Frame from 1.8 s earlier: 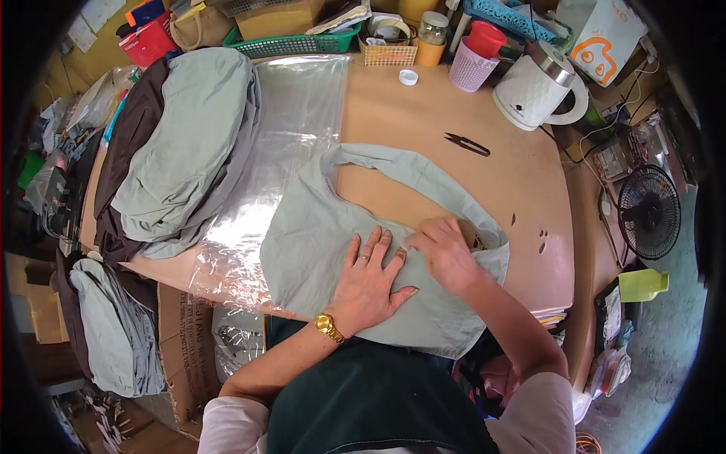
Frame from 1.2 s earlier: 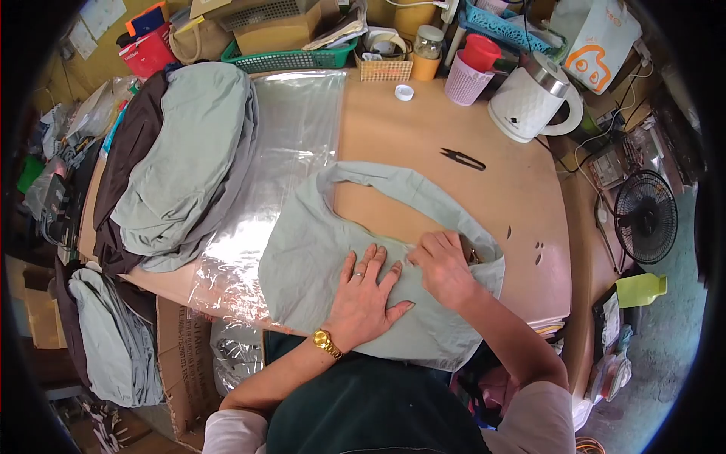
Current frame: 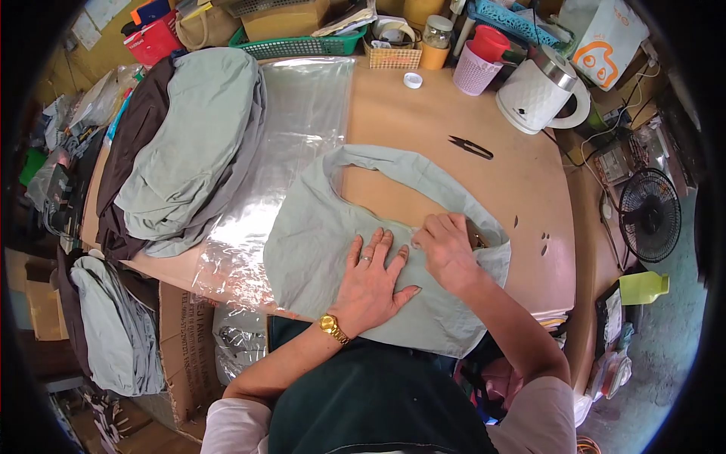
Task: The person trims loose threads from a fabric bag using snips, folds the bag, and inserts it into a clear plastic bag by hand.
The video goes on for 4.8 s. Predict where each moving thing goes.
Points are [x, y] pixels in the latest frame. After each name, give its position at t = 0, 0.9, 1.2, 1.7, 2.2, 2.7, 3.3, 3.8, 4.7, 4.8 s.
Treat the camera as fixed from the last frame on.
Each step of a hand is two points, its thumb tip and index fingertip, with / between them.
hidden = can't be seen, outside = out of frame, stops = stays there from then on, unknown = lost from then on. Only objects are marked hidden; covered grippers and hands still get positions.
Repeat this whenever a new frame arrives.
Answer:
pale green fabric shoulder bag: [386, 269] [392, 271] [398, 275] [394, 289] [392, 286] [393, 285] [393, 286] [394, 290] [419, 315] [418, 315]
small white cloth scrap: [416, 242] [395, 232] [430, 229] [428, 238] [412, 255] [402, 251] [416, 249] [386, 181] [389, 253] [389, 252]
left hand: [416, 289]/[403, 249] [417, 286]/[405, 250] [407, 249]/[412, 218] [389, 283]/[401, 254] [390, 283]/[399, 258] [390, 284]/[397, 257] [390, 284]/[400, 256] [364, 220]/[341, 193] [392, 282]/[373, 244] [391, 284]/[383, 257]
right hand: [423, 247]/[422, 245] [406, 241]/[402, 236] [434, 237]/[430, 233] [436, 242]/[429, 239] [422, 254]/[418, 258] [411, 250]/[407, 253] [423, 251]/[418, 251] [403, 178]/[396, 173] [389, 255]/[388, 253] [405, 218]/[404, 216]

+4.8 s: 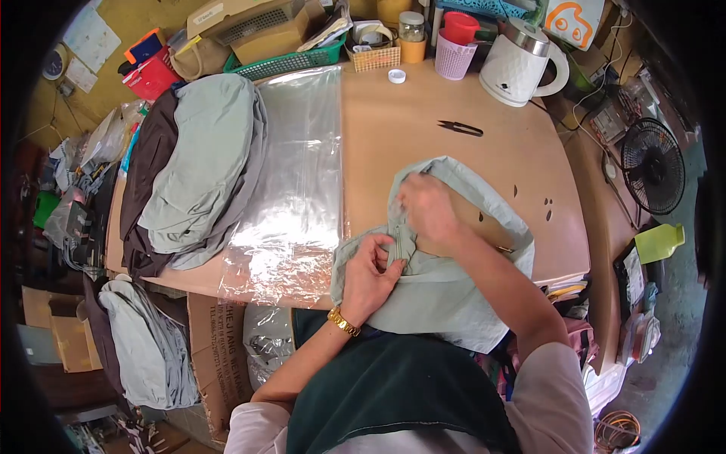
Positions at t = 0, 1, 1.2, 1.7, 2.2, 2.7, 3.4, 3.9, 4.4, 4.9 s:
small white cloth scrap: [393, 233] [385, 234] [384, 215] [423, 202] [408, 213] [388, 218] [406, 209] [421, 202] [421, 202] [384, 233]
left hand: [400, 263]/[388, 239] [401, 264]/[380, 252] [401, 261]/[378, 249] [402, 264]/[406, 249] [397, 235]/[377, 207] [392, 234]/[373, 207] [385, 228]/[366, 213] [385, 229]/[366, 215] [379, 225]/[363, 221] [391, 240]/[380, 209]
right hand: [406, 201]/[404, 200] [394, 231]/[395, 231] [400, 206]/[400, 205] [424, 199]/[423, 196] [416, 220]/[411, 216] [401, 227]/[401, 224] [410, 224]/[405, 212] [400, 234]/[399, 228] [439, 190]/[437, 177] [404, 231]/[400, 231]

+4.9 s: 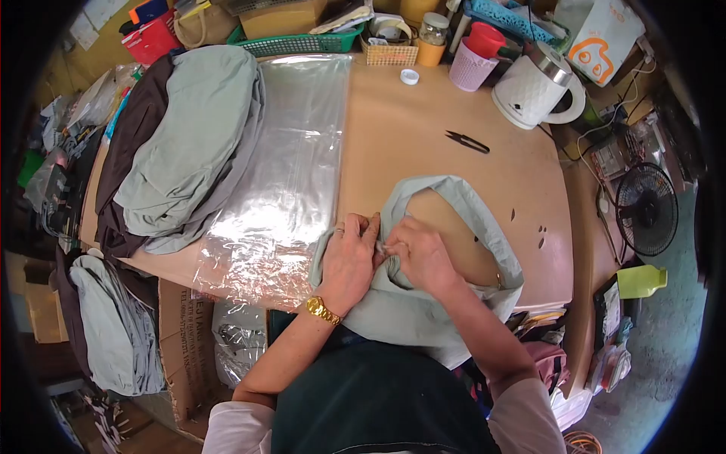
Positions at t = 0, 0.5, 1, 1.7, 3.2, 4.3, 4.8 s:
pale green fabric shoulder bag: [408, 300] [404, 297] [313, 226] [329, 291] [325, 291] [326, 293] [328, 296]
small white cloth scrap: [383, 247] hidden hidden [395, 226] [400, 211] [393, 230] [401, 204]
left hand: [384, 251]/[377, 218] [459, 296]/[470, 259] [402, 248]/[413, 221] [385, 268]/[389, 239] stops
right hand: [399, 243]/[395, 243] [492, 211]/[500, 200] [450, 144]/[450, 140] [407, 219]/[408, 217] [415, 216]/[415, 217] [404, 217]/[404, 220] [413, 201]/[410, 204]

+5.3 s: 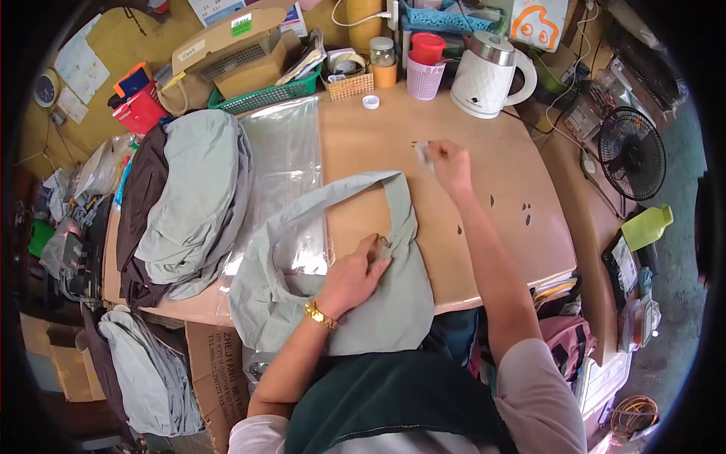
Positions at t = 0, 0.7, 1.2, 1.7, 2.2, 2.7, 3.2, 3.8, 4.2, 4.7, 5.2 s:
pale green fabric shoulder bag: [335, 301] [386, 258] [406, 261] [418, 247] [434, 254] [429, 253] [416, 251] [409, 250] [405, 249] [431, 88] [410, 177]
small white cloth scrap: [424, 153] [386, 120] stops
left hand: [385, 263]/[373, 237] [361, 301]/[364, 265] [310, 260]/[300, 267] [306, 251]/[301, 258] [335, 277]/[325, 281] [379, 265]/[374, 260] [480, 298]/[491, 291] [333, 295]/[337, 293] [330, 303]/[331, 292] [114, 157]/[110, 149] [249, 194]/[232, 204]
right hand: [427, 149]/[428, 150] [452, 305]/[451, 270] [501, 227]/[497, 225] [498, 253]/[508, 249] [510, 247]/[525, 235] [487, 231]/[488, 236] [485, 231]/[488, 234] [497, 280]/[498, 280] [479, 295]/[480, 285] [645, 76]/[621, 81] [584, 119]/[583, 134]

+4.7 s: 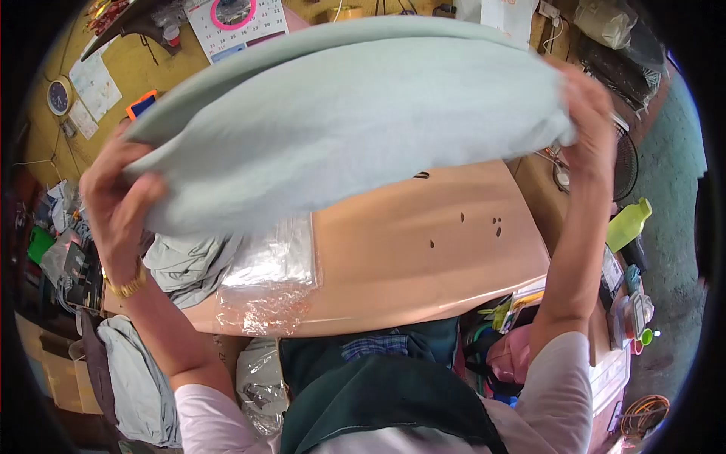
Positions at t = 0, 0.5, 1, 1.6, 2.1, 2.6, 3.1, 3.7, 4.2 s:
pale green fabric shoulder bag: [352, 119] [366, 185] [392, 200] [392, 267] [386, 262] [388, 261] [376, 252] [370, 258] [368, 265]
left hand: [165, 156]/[161, 151] [252, 197]/[239, 205] [252, 238]/[243, 208] [367, 291]/[344, 257] [293, 214]/[315, 209] [381, 235]/[387, 227] [411, 253]/[412, 239] [445, 241]/[435, 247] [434, 249]/[423, 264]
right hand: [537, 69]/[523, 81] [520, 126]/[520, 139] [548, 206]/[546, 190] [426, 284]/[435, 250] [485, 199]/[450, 193] [455, 194]/[436, 193] [407, 287]/[429, 253] [457, 231]/[452, 240] [444, 231]/[439, 235]

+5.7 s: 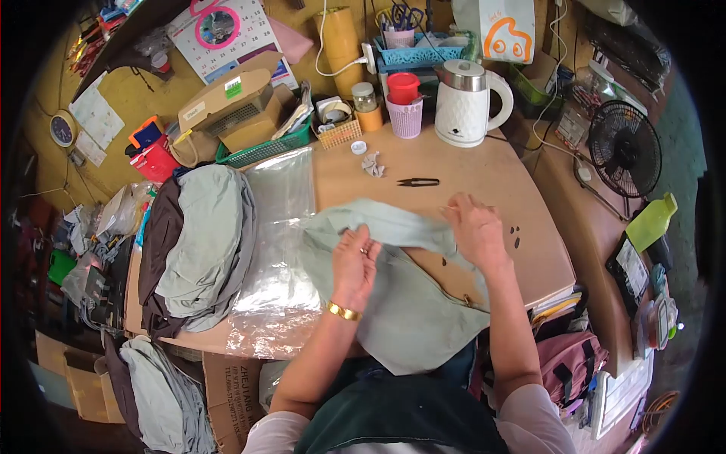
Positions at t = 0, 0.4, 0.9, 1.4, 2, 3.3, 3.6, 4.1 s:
pale green fabric shoulder bag: [403, 297] [399, 305] [374, 292] [404, 295] [407, 280] [359, 292] stops
clear plastic bag: [276, 250] [276, 250] [276, 250] [276, 250] [276, 250] [271, 269] [238, 279] [240, 269]
left hand: [362, 224]/[358, 235] [367, 237]/[370, 256] [356, 245]/[354, 218] [394, 301]/[385, 265] [351, 274]/[325, 244] [253, 329]/[242, 312] [216, 313]/[210, 309] [247, 323]/[247, 295]
right hand: [450, 209]/[459, 212] [374, 215]/[384, 219] [389, 343]/[389, 304] [430, 221]/[425, 206] [442, 284]/[453, 248] [431, 289]/[430, 254] [245, 306]/[241, 297] [255, 302]/[247, 299]

